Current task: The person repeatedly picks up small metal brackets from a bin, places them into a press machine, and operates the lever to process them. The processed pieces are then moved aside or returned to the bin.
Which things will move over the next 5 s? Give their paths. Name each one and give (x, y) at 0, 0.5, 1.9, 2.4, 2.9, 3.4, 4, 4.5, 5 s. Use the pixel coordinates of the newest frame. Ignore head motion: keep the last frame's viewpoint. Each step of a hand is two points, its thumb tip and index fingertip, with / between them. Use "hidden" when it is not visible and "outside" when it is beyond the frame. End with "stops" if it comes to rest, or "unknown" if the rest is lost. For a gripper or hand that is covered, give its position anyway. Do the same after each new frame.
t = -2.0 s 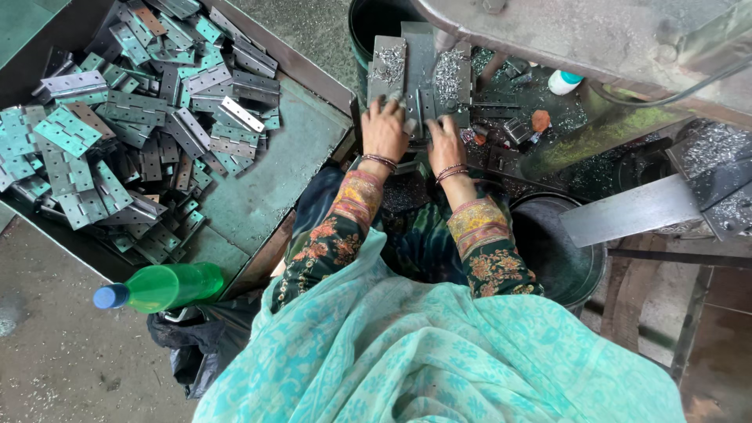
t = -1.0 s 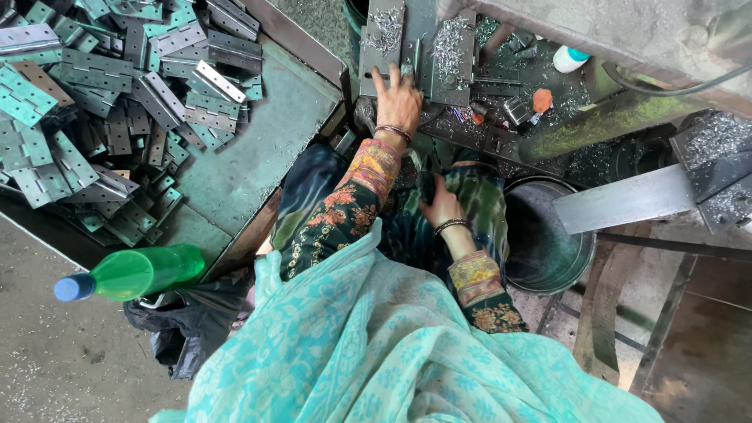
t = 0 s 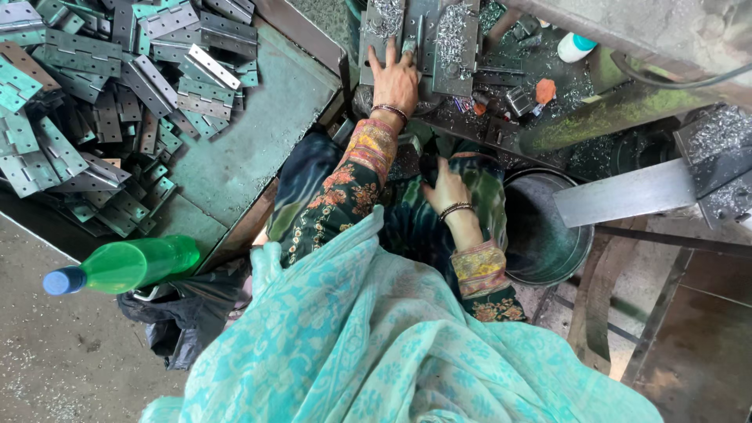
steel hinge: (418, 40) (425, 35) (425, 1) (419, 9) (419, 9) (419, 9) (419, 9) (419, 9) hidden
steel hinge: hidden hidden hidden hidden (174, 137) (275, 129) (418, 69) (417, 62) (421, 48)
left hand: (408, 82)/(411, 78) (414, 70)/(414, 63) (417, 47)/(418, 37) (246, 116)/(227, 98) (207, 137)/(169, 143) (277, 140)/(258, 137) (419, 107)/(418, 84) (412, 92)/(410, 91) (416, 80)/(413, 84)

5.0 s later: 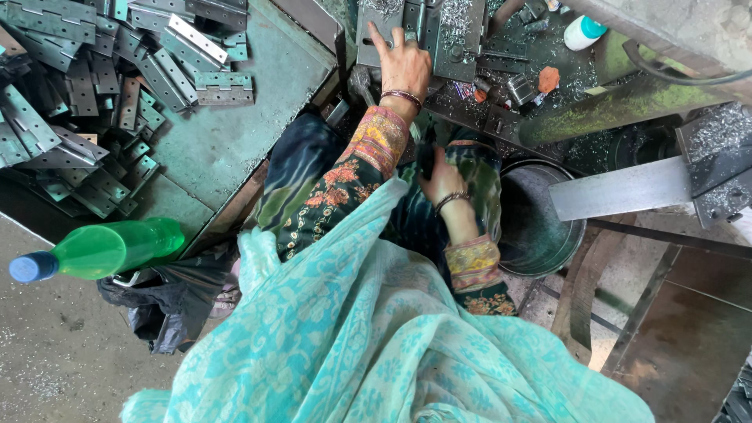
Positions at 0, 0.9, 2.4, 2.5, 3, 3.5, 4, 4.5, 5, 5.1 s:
steel hinge: (421, 29) (425, 14) (423, 9) (424, 6) (422, 1) (417, 10) (406, 72) (438, 70) (407, 71) (406, 69)
left hand: (414, 63)/(411, 67) (409, 57)/(412, 47) (414, 39)/(414, 34) (411, 36)/(411, 30) (414, 21)/(415, 16) (405, 48)/(405, 35) (392, 110)/(395, 91) (401, 72)/(395, 64) (407, 91)/(397, 68) (413, 100)/(400, 78)
right hand: (419, 178)/(438, 146) (411, 181)/(431, 156) (413, 183)/(434, 157) (414, 180)/(435, 151) (406, 184)/(425, 156) (417, 179)/(436, 148) (414, 175)/(433, 144) (451, 102)/(456, 89) (423, 113)/(420, 87) (422, 117)/(420, 88)

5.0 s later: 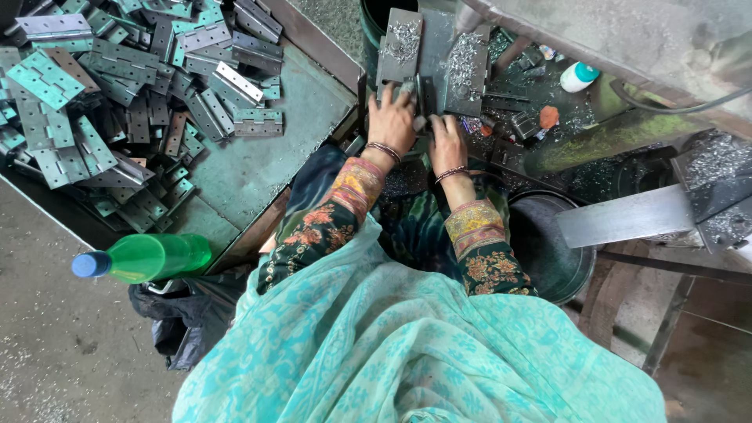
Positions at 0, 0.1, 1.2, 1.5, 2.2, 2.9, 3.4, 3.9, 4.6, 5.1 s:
metal lever with black grip: hidden hidden (435, 179) (431, 187) (429, 193) (428, 191) (428, 188) (428, 191) (432, 179) (432, 178)
steel hinge: (419, 101) (419, 100) (432, 64) (436, 58) (436, 62) (436, 44) (430, 50) (432, 34) stops
steel hinge: (259, 122) (259, 122) (259, 122) (259, 122) (259, 122) (259, 122) (259, 122) (259, 122) (248, 118) (276, 159)
left hand: (419, 118)/(411, 99) (425, 127)/(413, 108) (423, 98)/(422, 89) (425, 90)/(424, 81) (426, 95)/(427, 84) (424, 83)/(424, 72) (423, 82)/(418, 74) (423, 82)/(423, 68) (264, 132)/(262, 118) (280, 168)/(265, 150)
right hand: (434, 139)/(431, 115) (433, 142)/(431, 116) (430, 205)/(448, 175) (420, 205)/(438, 180) (419, 212)/(439, 189) (416, 208)/(436, 184) (421, 205)/(439, 178) (421, 208)/(442, 181) (428, 198)/(443, 170) (429, 197)/(445, 168)

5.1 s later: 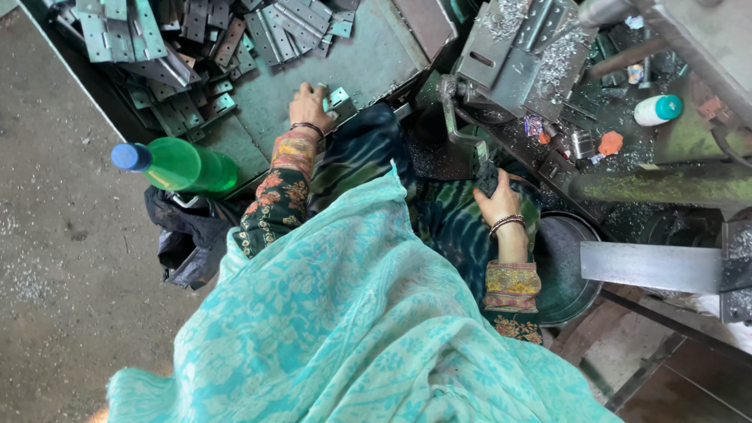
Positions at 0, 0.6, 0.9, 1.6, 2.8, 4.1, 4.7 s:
metal lever with black grip: (485, 174) (484, 171) (486, 172) (483, 174) (476, 186) (466, 194) (482, 177)
steel hinge: (334, 106) (385, 38) (535, 77) (532, 60) (543, 49) (537, 45) (517, 93)
left hand: (333, 116)/(323, 92) (387, 59)/(373, 26) (503, 122)/(513, 92) (508, 97)/(507, 87) (510, 83)/(514, 73) (518, 55)/(518, 54) (484, 121)/(483, 106)
right hand: (476, 192)/(501, 168) (473, 191)/(500, 167) (473, 191)/(502, 167) (471, 193)/(500, 168) (466, 200)/(494, 180) (453, 202)/(480, 185) (470, 197)/(497, 173)

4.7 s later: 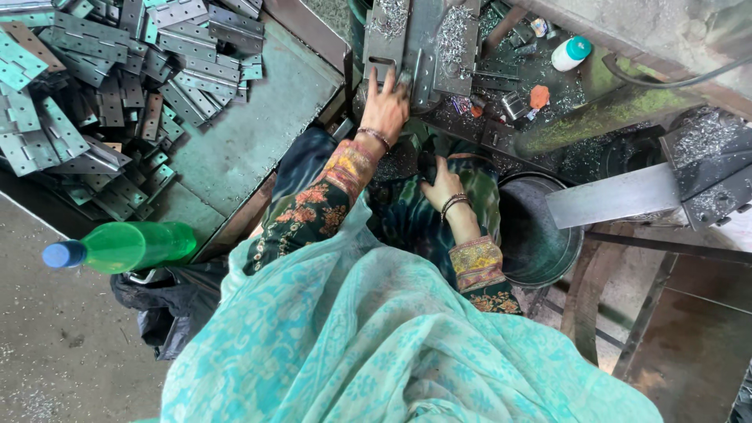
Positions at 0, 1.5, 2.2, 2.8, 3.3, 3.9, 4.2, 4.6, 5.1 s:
steel hinge: (417, 78) (418, 59) (415, 48) (425, 43) (427, 35) (426, 28) (430, 26) (434, 24) (422, 10)
left hand: (406, 111)/(401, 98) (417, 85)/(409, 79) (413, 85)/(408, 82) (419, 76)/(416, 69) (419, 69)/(416, 65) (415, 63)/(415, 56) (423, 53)/(420, 50) (420, 55)/(423, 46) (283, 77)/(274, 60)
right hand: (421, 185)/(439, 155) (421, 168)/(435, 139) (420, 183)/(434, 153) (424, 189)/(440, 158) (417, 187)/(436, 162) (413, 190)/(431, 165) (425, 188)/(441, 159) (417, 193)/(436, 168) (419, 180)/(435, 149)

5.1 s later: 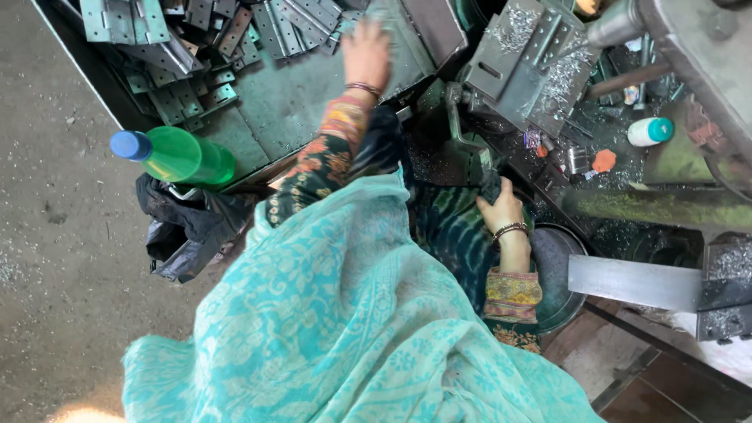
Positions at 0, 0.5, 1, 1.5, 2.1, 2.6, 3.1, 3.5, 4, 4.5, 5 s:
steel hinge: (278, 28) (276, 17) (326, 95) (397, 42) (531, 90) (532, 88) stops
left hand: (389, 49)/(387, 29) (314, 47)/(287, 20) (331, 121)/(329, 96) (390, 71)/(388, 50) (508, 132)/(520, 118) (509, 129)/(518, 107) (512, 129)/(519, 107) (509, 127)/(516, 107) (508, 125)/(513, 105) (511, 125)/(502, 113) (509, 126)/(505, 111)

